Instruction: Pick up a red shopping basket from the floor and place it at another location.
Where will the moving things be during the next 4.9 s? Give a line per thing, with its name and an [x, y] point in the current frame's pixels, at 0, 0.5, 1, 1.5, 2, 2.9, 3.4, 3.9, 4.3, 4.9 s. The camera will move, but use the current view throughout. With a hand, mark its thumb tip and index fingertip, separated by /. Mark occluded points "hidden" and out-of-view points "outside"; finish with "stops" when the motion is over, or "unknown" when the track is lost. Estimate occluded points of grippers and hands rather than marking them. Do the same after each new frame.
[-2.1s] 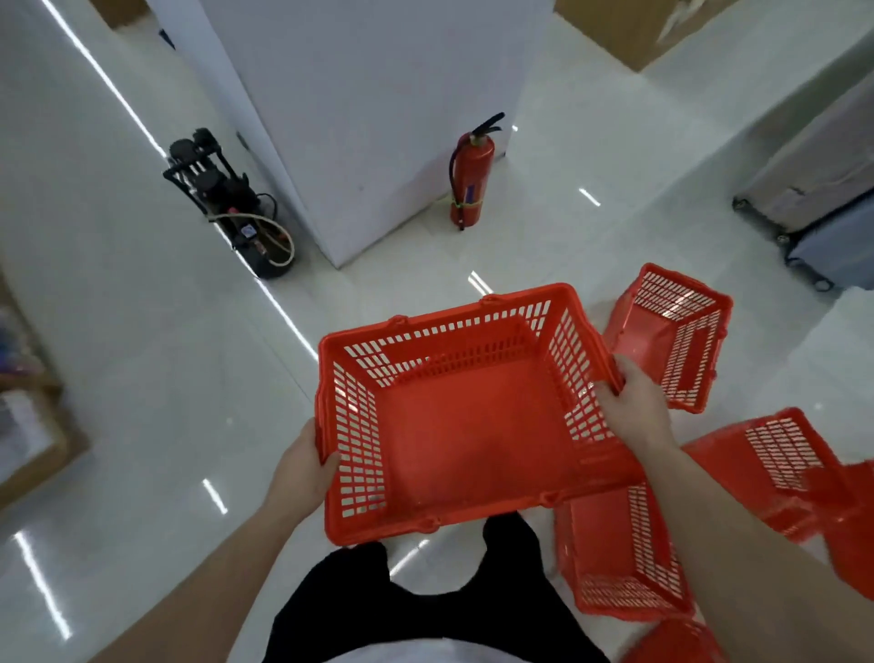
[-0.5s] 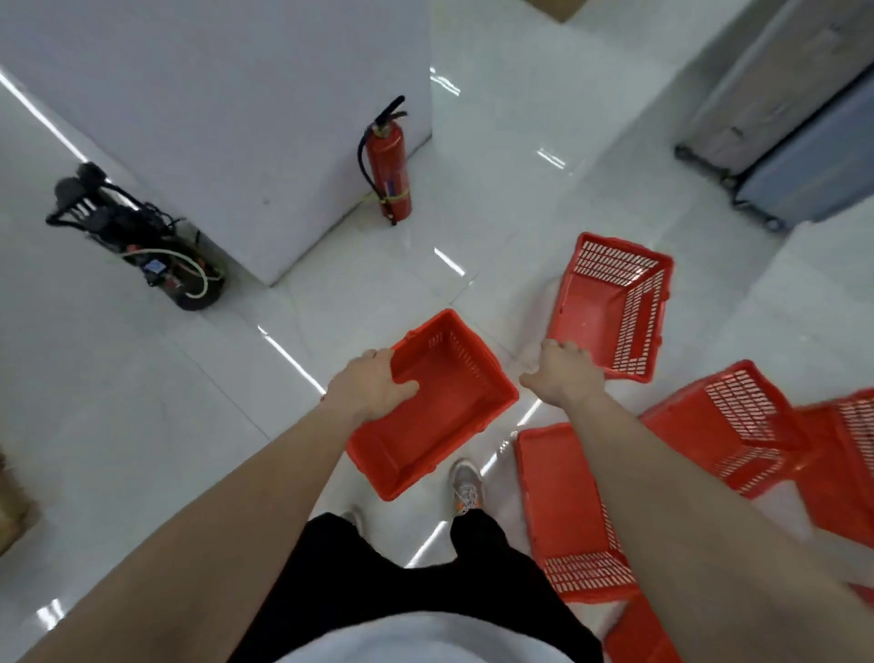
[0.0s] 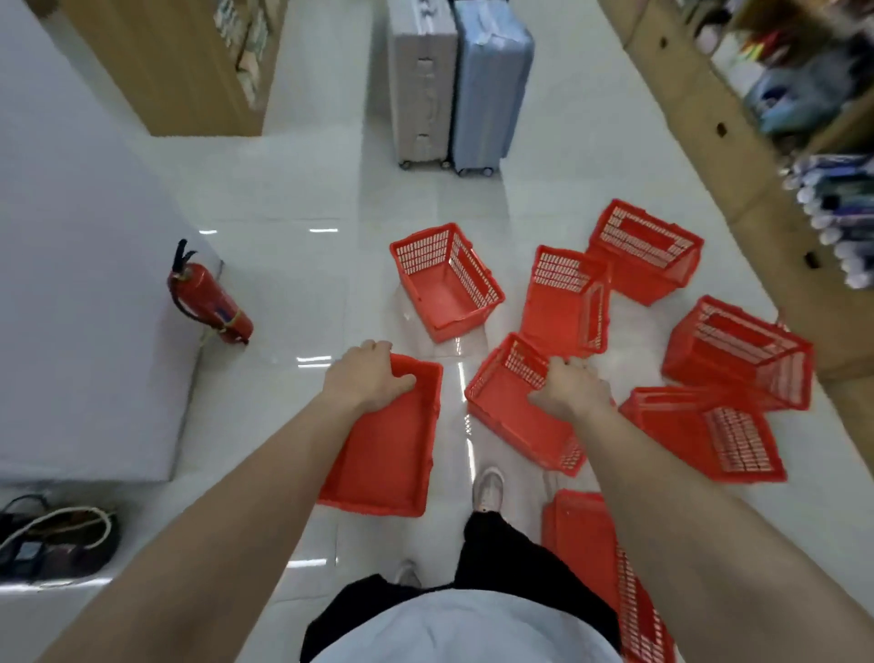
red shopping basket: [706, 432] [706, 432] [706, 432] [706, 432] [706, 432] [706, 432] [706, 440] [721, 446] [760, 451] [685, 575]
left hand: [414, 376]/[387, 348] [585, 526]/[561, 468] outside outside outside [847, 475]/[795, 455] [683, 448]/[653, 435] [684, 452]/[670, 434] [747, 502]/[723, 489] outside
right hand: [528, 395]/[555, 368] [697, 599]/[739, 572] outside outside outside outside [779, 442]/[786, 432] [807, 443]/[800, 426] [854, 417]/[845, 394] [723, 487]/[703, 475]

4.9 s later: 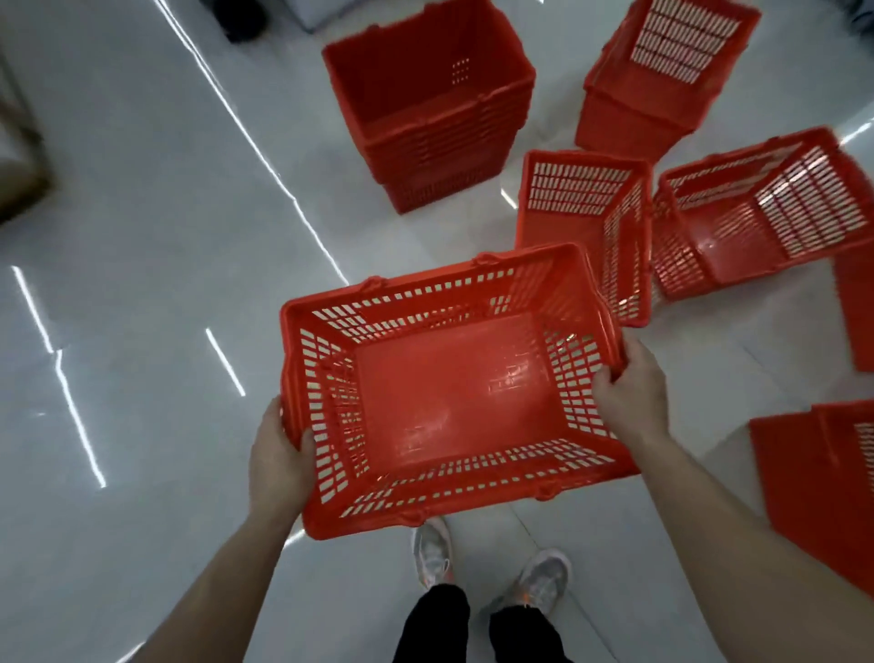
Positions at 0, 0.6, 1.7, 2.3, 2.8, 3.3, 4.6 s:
red shopping basket: [457, 390] [419, 395] [375, 389] [325, 78] outside outside outside
red shopping basket: [414, 392] [414, 392] [374, 395] [324, 85] outside outside outside
left hand: [313, 422]/[293, 394] [330, 433]/[318, 414] [243, 439]/[222, 424] [25, 100]/outside outside outside outside
right hand: [605, 371]/[603, 335] [502, 369]/[503, 339] [491, 352]/[491, 318] outside outside outside outside

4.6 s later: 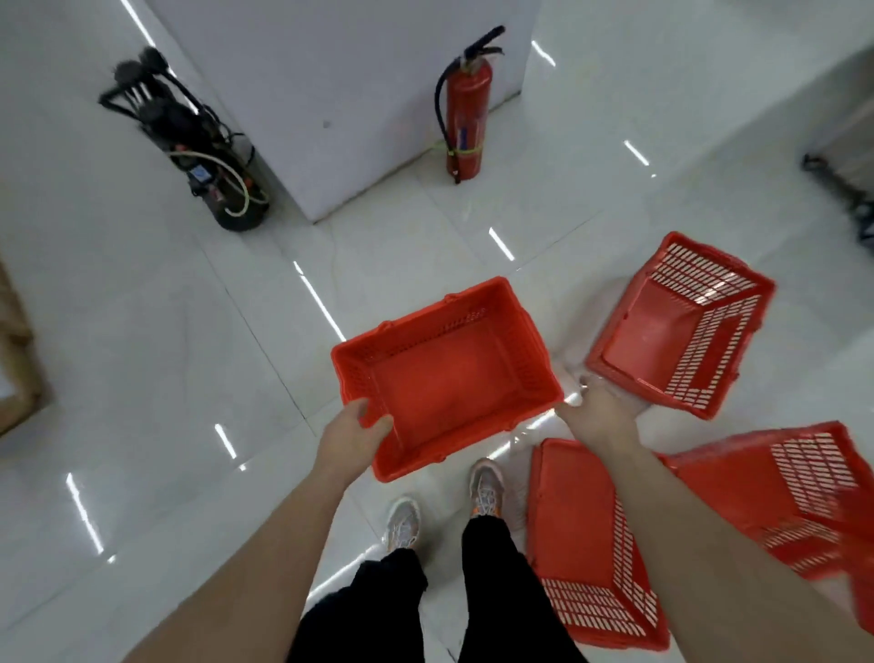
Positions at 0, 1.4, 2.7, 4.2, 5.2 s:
left hand: [389, 419]/[368, 404] outside outside outside outside
right hand: [553, 405]/[578, 386] outside outside outside outside

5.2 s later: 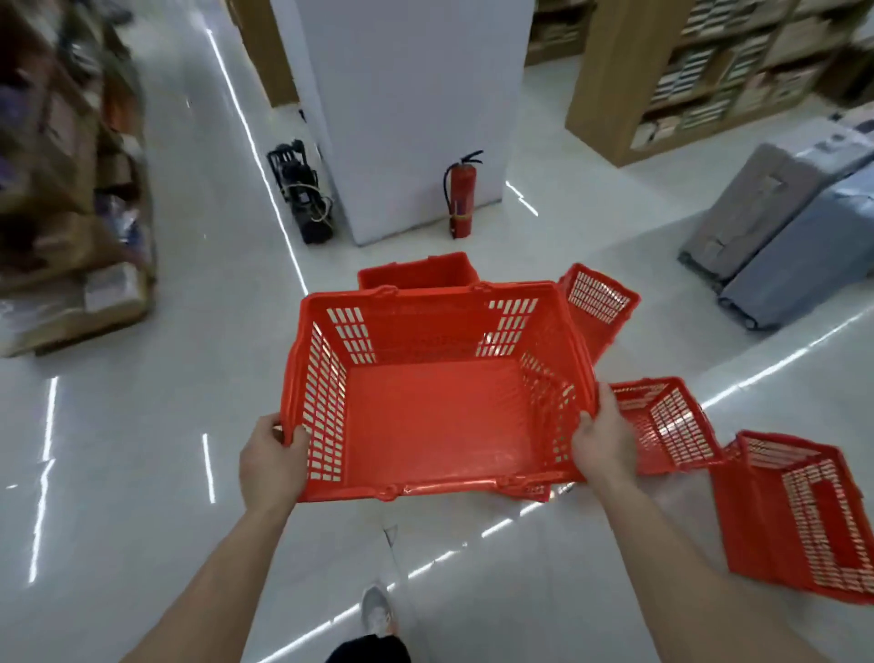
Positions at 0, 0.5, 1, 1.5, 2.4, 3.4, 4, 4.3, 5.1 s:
red shopping basket: [440, 391] [394, 306] [408, 270] [419, 295] [402, 296] [402, 296] [402, 296] hidden hidden
red shopping basket: [526, 492] [526, 492] [526, 492] [526, 492] [526, 492] [483, 456] [517, 355] [468, 286] [418, 288]
left hand: [297, 426]/[286, 419] [256, 308]/[246, 309] [326, 253]/[319, 253] [355, 289]/[353, 282] [451, 321]/[451, 310] [487, 362]/[491, 357] [460, 265]/[462, 257] [391, 232]/[387, 226] [352, 290]/[342, 288]
right hand: [584, 419]/[594, 384] [499, 292]/[512, 266] [495, 232]/[500, 216] [480, 258]/[484, 245] [501, 390]/[513, 399] [514, 483]/[532, 494] [572, 370]/[599, 369] [540, 272]/[563, 261] [466, 242]/[473, 232]

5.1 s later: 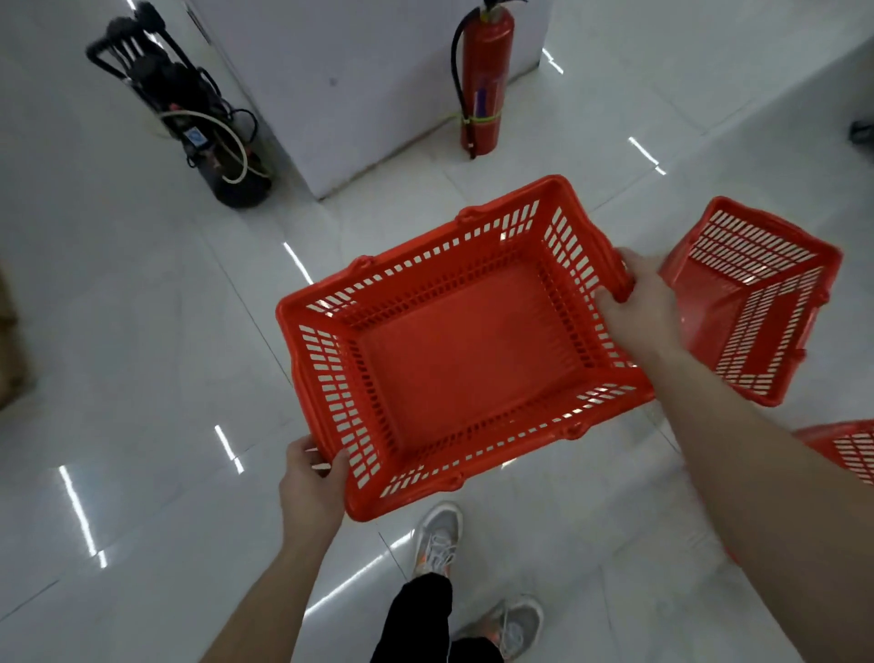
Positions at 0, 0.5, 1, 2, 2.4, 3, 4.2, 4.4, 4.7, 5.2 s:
red shopping basket: [467, 347] [451, 328] [451, 328] [451, 328] [451, 328] [451, 328] hidden hidden hidden hidden
red shopping basket: [836, 451] [836, 451] [836, 451] [849, 518] outside [747, 470] [471, 347] [472, 346] [461, 346] [461, 346]
left hand: [344, 447]/[321, 440] [406, 412]/[375, 385] [747, 481]/[726, 427] [784, 463]/[782, 454] outside/[871, 500] [622, 442]/[620, 418] [366, 270]/[375, 251] [368, 306]/[363, 277] [432, 395]/[426, 339] [794, 573]/[785, 494]
right hand: [600, 289]/[610, 254] [635, 408]/[654, 383] outside [872, 616]/[873, 613] outside outside [466, 451]/[482, 449] [434, 444]/[457, 444] [493, 496]/[546, 496] outside

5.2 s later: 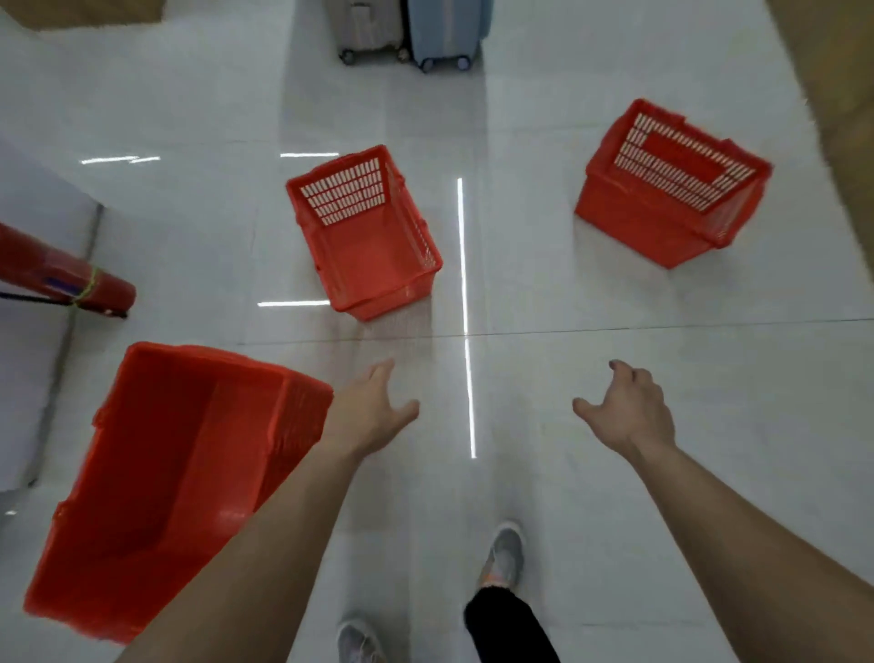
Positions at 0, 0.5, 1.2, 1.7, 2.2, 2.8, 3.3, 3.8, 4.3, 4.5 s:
red shopping basket: [673, 182] [673, 182] [673, 182] [643, 209] [662, 192] [681, 3] [411, 180] [172, 458] [124, 481] [149, 470]
left hand: [416, 400]/[387, 357] [653, 198]/[613, 160] [699, 71]/[673, 57] [641, 139]/[624, 121] [652, 81]/[638, 87] outside [285, 365]/[218, 334] outside outside outside
right hand: [574, 399]/[617, 364] [843, 265]/outside [841, 160]/[870, 168] [741, 211]/[761, 209] [802, 158]/[815, 151] outside outside [174, 101]/[127, 68] [49, 253]/[20, 241] [88, 288]/[72, 274]

